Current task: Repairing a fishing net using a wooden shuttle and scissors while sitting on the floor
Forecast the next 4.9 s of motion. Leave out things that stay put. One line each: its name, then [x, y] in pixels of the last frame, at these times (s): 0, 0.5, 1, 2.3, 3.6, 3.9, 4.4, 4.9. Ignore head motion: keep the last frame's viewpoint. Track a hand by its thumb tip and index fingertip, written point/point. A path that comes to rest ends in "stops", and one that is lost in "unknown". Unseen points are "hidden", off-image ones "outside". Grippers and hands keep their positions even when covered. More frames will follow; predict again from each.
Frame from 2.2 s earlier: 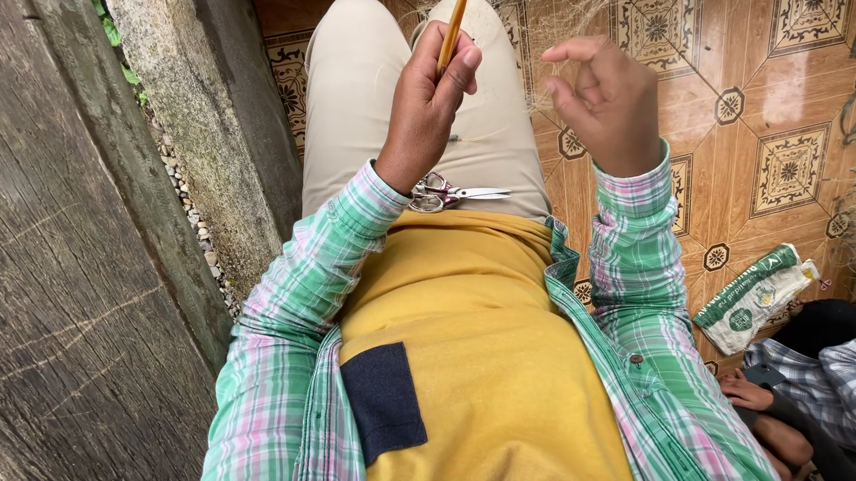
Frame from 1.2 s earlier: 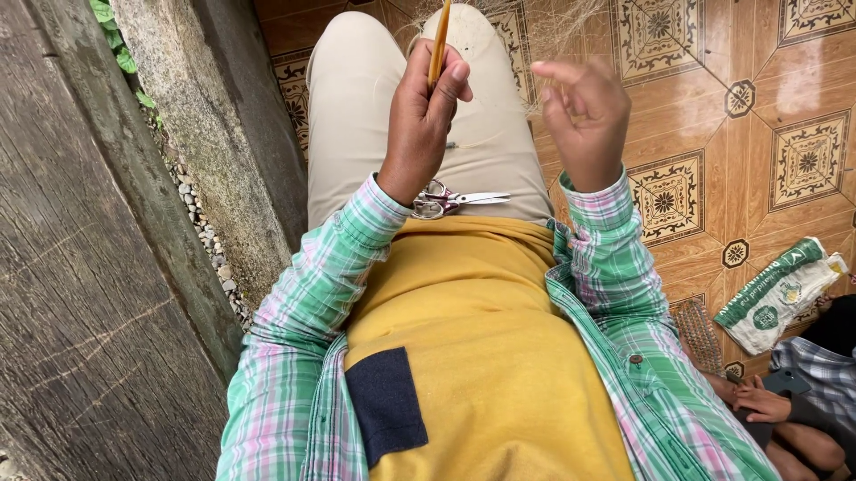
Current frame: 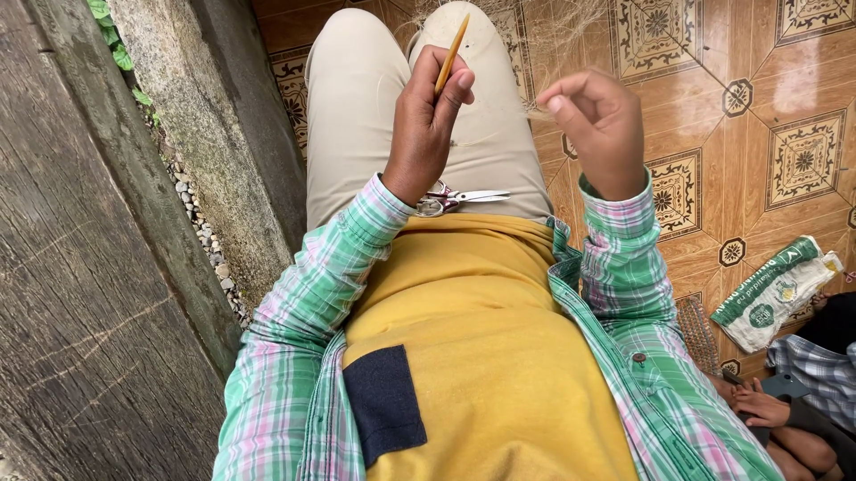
orange wooden netting shuttle: [447, 69] [483, 85] [494, 125] [529, 146] [574, 254] [576, 249] [584, 280] [576, 284]
pale nylon fishing net: [559, 40] [566, 38] [563, 28] [559, 20] [550, 49] [547, 52] [548, 51] [554, 43]
left hand: [467, 71]/[465, 83] [471, 95]/[477, 87] [483, 124]/[488, 127] [522, 156]/[539, 122] [587, 292]/[599, 299] [592, 293]/[601, 298] [596, 319]/[608, 326] [569, 292]/[592, 269]
right hand: [553, 96]/[543, 100] [563, 116]/[556, 116] [565, 114]/[555, 111] [526, 140]/[520, 140] [554, 147]/[540, 153] [531, 183]/[533, 167] [544, 168]/[544, 158] [565, 142]/[567, 139]

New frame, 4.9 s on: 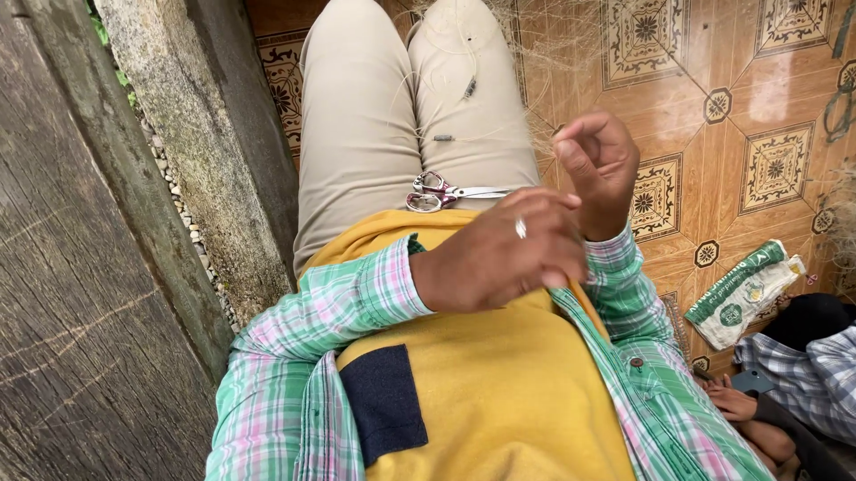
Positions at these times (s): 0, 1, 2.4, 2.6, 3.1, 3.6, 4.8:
orange wooden netting shuttle: [575, 283] [515, 160] [518, 148] [519, 149] [529, 166] [561, 228] [555, 304]
left hand: [568, 292]/[590, 269] [532, 184]/[534, 167] [528, 160]/[532, 146] [528, 161]/[530, 146] [544, 172]/[548, 145] [552, 209]/[564, 203] [536, 286]/[541, 287]
right hand: [562, 141]/[563, 138] [564, 139]/[565, 144] [527, 164]/[529, 161] [520, 170]/[522, 164] [545, 159]/[539, 155] [568, 137]/[562, 140] [559, 96]/[561, 95]

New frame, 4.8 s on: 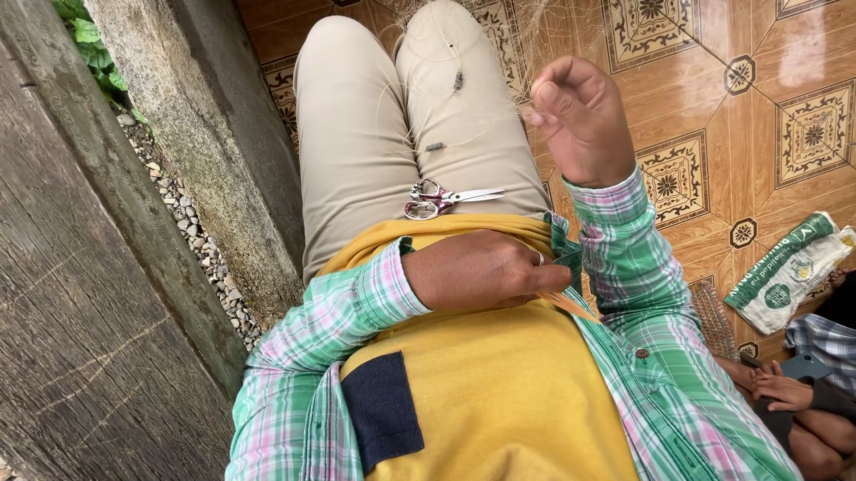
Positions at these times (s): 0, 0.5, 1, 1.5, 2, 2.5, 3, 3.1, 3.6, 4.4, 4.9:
orange wooden netting shuttle: [555, 299] [551, 304] [552, 254] [509, 150] [516, 156] [519, 149] [519, 138] [519, 137] [536, 138] [604, 301] [603, 289]
pale nylon fishing net: [532, 29] [531, 32] [538, 32] [539, 27] [546, 26] [547, 21] outside outside outside outside outside
left hand: [536, 283]/[539, 284] [530, 303]/[535, 290] [539, 273]/[564, 245] [485, 169]/[495, 154] [496, 172]/[503, 155] [501, 167]/[507, 148] [500, 143]/[511, 112] [513, 140]/[520, 100] [521, 117]/[536, 112] [597, 295]/[608, 284] [597, 294]/[607, 274]
right hand: [540, 89]/[542, 88] [541, 77]/[545, 80] [547, 102]/[550, 106] [560, 122]/[561, 123] [557, 129]/[558, 128] [554, 137]/[558, 137] [528, 145]/[530, 140] [517, 142]/[520, 137] [491, 129]/[490, 120] [546, 90]/[541, 92] [572, 76]/[572, 84]

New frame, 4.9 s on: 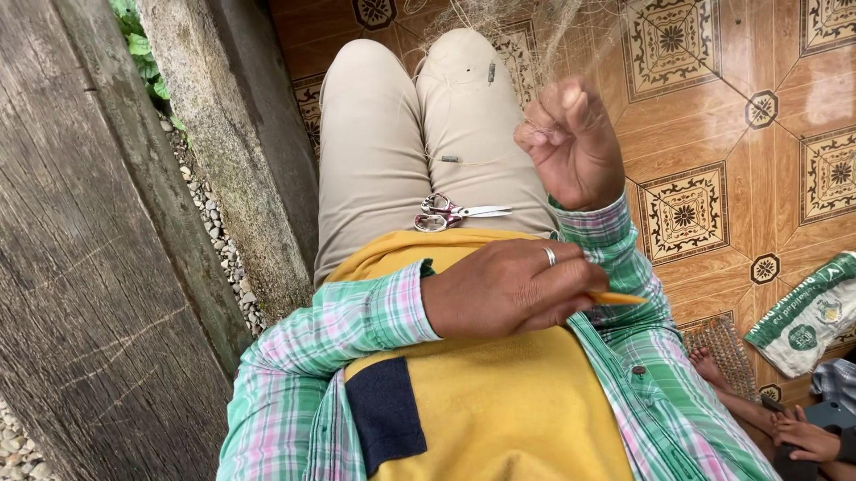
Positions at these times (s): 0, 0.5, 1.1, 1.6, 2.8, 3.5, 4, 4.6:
orange wooden netting shuttle: [595, 297] [527, 230] [518, 202] [481, 154] [475, 207] [525, 255] [536, 259] [497, 216]
pale nylon fishing net: [535, 24] [547, 30] [552, 17] outside [542, 28] [540, 13] [540, 1] [539, 4]
left hand: [589, 301]/[599, 283] [535, 224]/[534, 212] [520, 184]/[521, 170] [472, 139]/[479, 128] [486, 215]/[488, 196] [535, 251]/[540, 238] [538, 259]/[553, 238] [536, 221]/[548, 209]
right hand: [573, 97]/[574, 105] [580, 112]/[579, 128] [567, 127]/[559, 134] [518, 140]/[517, 141] [516, 159]/[516, 161] [518, 164]/[517, 165] [515, 166]/[517, 163] [507, 167]/[512, 164]

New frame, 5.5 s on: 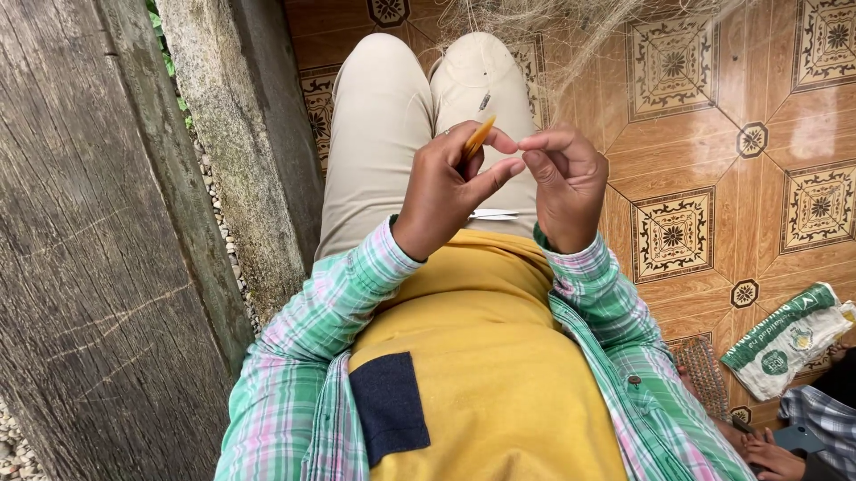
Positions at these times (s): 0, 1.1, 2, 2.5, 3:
orange wooden netting shuttle: [471, 147] [482, 152] [472, 161] [502, 148] [502, 146]
left hand: [522, 165]/[512, 146] [503, 175]/[494, 168] [506, 171]/[504, 168] [523, 170]/[545, 128] [518, 157]/[514, 154]
right hand: [530, 147]/[528, 142] [521, 143]/[514, 145] [505, 169]/[515, 165] [538, 169]/[543, 168] [562, 166]/[563, 166]

